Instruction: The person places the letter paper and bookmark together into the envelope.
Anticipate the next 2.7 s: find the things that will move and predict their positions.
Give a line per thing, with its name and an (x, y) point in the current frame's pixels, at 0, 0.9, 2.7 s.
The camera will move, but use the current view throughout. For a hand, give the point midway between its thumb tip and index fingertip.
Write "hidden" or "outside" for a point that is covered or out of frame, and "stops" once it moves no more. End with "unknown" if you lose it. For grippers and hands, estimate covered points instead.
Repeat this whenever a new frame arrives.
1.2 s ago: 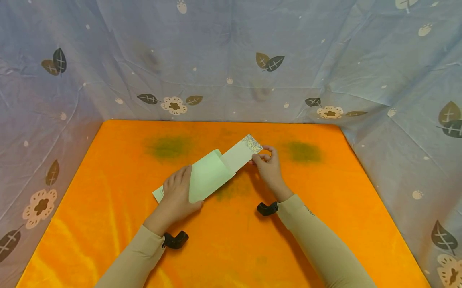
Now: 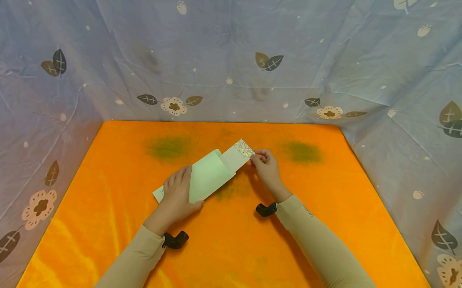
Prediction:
folded letter paper with patterned bookmark: (237, 156) (232, 158) (226, 162)
right hand: (253, 154) (247, 159) (235, 166)

